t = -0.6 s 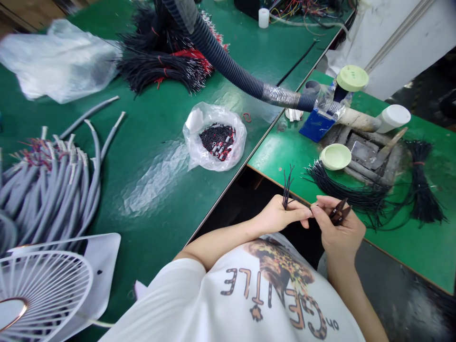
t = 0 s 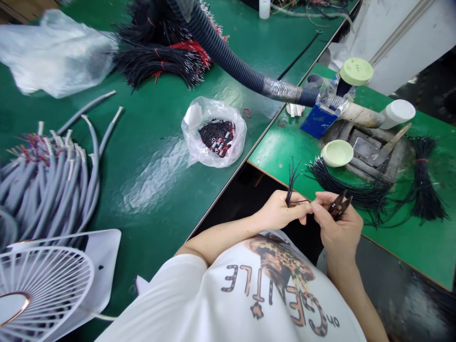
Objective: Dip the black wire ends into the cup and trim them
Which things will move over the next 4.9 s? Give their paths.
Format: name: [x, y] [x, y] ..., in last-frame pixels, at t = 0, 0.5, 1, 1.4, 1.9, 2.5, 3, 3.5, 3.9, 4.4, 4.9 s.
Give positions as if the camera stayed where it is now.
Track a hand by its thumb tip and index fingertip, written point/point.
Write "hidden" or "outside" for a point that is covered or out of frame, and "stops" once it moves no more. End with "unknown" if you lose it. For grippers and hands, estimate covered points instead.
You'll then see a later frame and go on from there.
small bunch of black wires: [289, 193] [285, 191] [285, 193] [286, 195] [283, 194] [281, 193] [276, 195] [278, 194] [285, 197] [283, 209] [244, 191]
small dark snips: [339, 206] [331, 201] [313, 214] [311, 215] [309, 212] [307, 210] [307, 211] [329, 214] [316, 227] [329, 234] [245, 133]
left hand: [318, 209]/[311, 215] [313, 210]/[308, 214] [309, 213]/[306, 216] [305, 217]/[304, 220] [310, 213]/[303, 218] [308, 214]/[301, 218] [307, 210]/[302, 217] [308, 208]/[302, 214] [310, 217]/[300, 221] [302, 230]/[295, 234] [266, 197]/[267, 204]
right hand: [314, 205]/[318, 196] [323, 207]/[318, 193] [315, 222]/[307, 203] [313, 221]/[304, 203] [311, 219]/[303, 200] [310, 217]/[302, 197] [309, 218]/[303, 199] [310, 211]/[305, 201] [311, 224]/[302, 217] [312, 236]/[315, 246] [229, 138]/[243, 144]

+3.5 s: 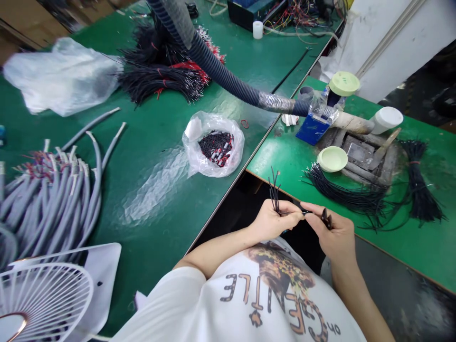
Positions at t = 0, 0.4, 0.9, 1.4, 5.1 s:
small bunch of black wires: [276, 201] [283, 204] [282, 216] [243, 200] [242, 205]
small dark snips: [326, 219] [315, 233] [328, 240] [242, 145] [301, 190]
left hand: [305, 214]/[300, 221] [307, 224]/[298, 228] [300, 237]/[294, 240] [265, 205]/[266, 211] [261, 209]/[270, 212]
right hand: [309, 217]/[303, 208] [309, 231]/[300, 223] [311, 242]/[315, 253] [228, 150]/[241, 155] [282, 206]/[284, 200]

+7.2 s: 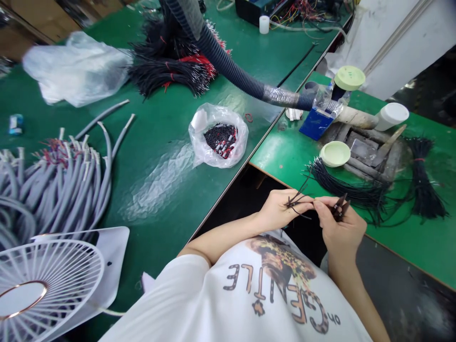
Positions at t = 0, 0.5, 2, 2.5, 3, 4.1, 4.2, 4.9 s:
small bunch of black wires: [292, 201] [285, 194] [281, 187] [281, 188] [281, 188] [280, 189] [280, 189] [277, 186]
small dark snips: [340, 208] [330, 204] [327, 201] [323, 206] [327, 203] [326, 198] stops
left hand: [313, 209]/[314, 205] [308, 204]/[304, 212] [306, 198]/[302, 206] [306, 201]/[296, 207] [306, 199]/[301, 207] [304, 201]/[300, 207] [301, 198]/[302, 208] [303, 199]/[299, 204]
right hand: [317, 203]/[315, 202] [308, 203]/[307, 203] [307, 198]/[312, 187] stops

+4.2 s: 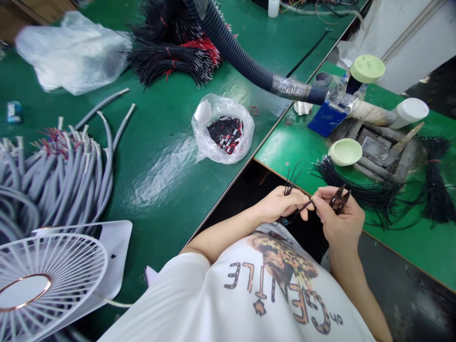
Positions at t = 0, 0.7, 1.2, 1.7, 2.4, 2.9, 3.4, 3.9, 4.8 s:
small bunch of black wires: [288, 189] [285, 186] [286, 188] [285, 188] [279, 185] [281, 188] [282, 190] [282, 190] [277, 190]
small dark snips: [339, 200] [339, 200] [338, 200] [338, 195] [314, 198] [310, 203] stops
left hand: [311, 200]/[311, 210] [314, 201]/[308, 205] [313, 205]/[304, 207] [315, 202]/[306, 206] [311, 198]/[302, 200] [314, 204]/[304, 206] [314, 207]/[304, 209] [311, 209]/[303, 209] [309, 200]/[302, 204]
right hand: [315, 199]/[320, 193] [314, 200]/[321, 189] [313, 199]/[317, 191] [312, 198]/[317, 193] [319, 204]/[311, 189] [311, 210]/[303, 192] stops

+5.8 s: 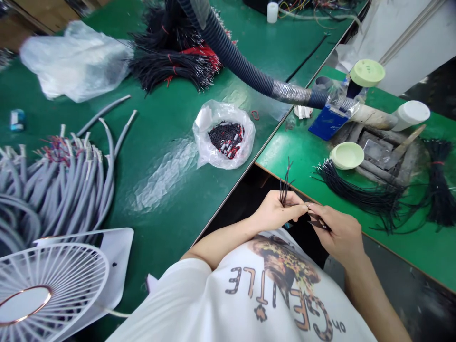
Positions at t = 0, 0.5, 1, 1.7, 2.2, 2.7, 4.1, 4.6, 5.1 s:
small bunch of black wires: [284, 195] [289, 214] [259, 200] [255, 187] [295, 209] [291, 201] [267, 180] [295, 200] [290, 196]
small dark snips: [318, 221] [327, 241] [353, 207] [306, 186] outside outside hidden [345, 218] [344, 212]
left hand: [313, 210]/[303, 213] [314, 240]/[303, 240] [279, 208]/[276, 214] [279, 191]/[277, 199] [316, 226]/[309, 229] [317, 216]/[311, 220] [283, 178]/[296, 189] [320, 211]/[320, 227] [321, 215]/[317, 217]
right hand: [314, 218]/[303, 209] [311, 239]/[317, 253] [328, 208]/[329, 218] [287, 193]/[287, 194] outside [424, 198]/[415, 195] unknown

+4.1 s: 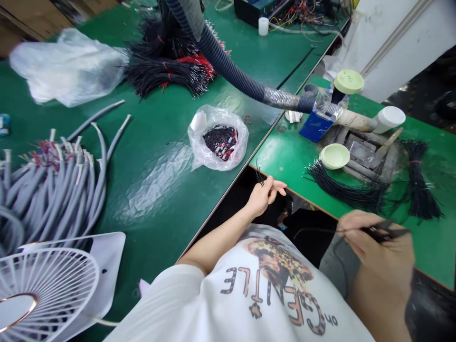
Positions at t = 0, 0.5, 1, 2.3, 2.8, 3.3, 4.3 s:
small bunch of black wires: [261, 180] [287, 197] [282, 194] [284, 193] [283, 194] [281, 194] [283, 205]
small dark snips: hidden [333, 212] [332, 207] [332, 203] [329, 204] [326, 205] [308, 217]
left hand: [276, 177]/[289, 188] [309, 206]/[310, 222] [311, 209]/[308, 212] [311, 209]/[309, 211] [312, 208]/[307, 212] [309, 209]/[303, 212] [306, 219]/[302, 220]

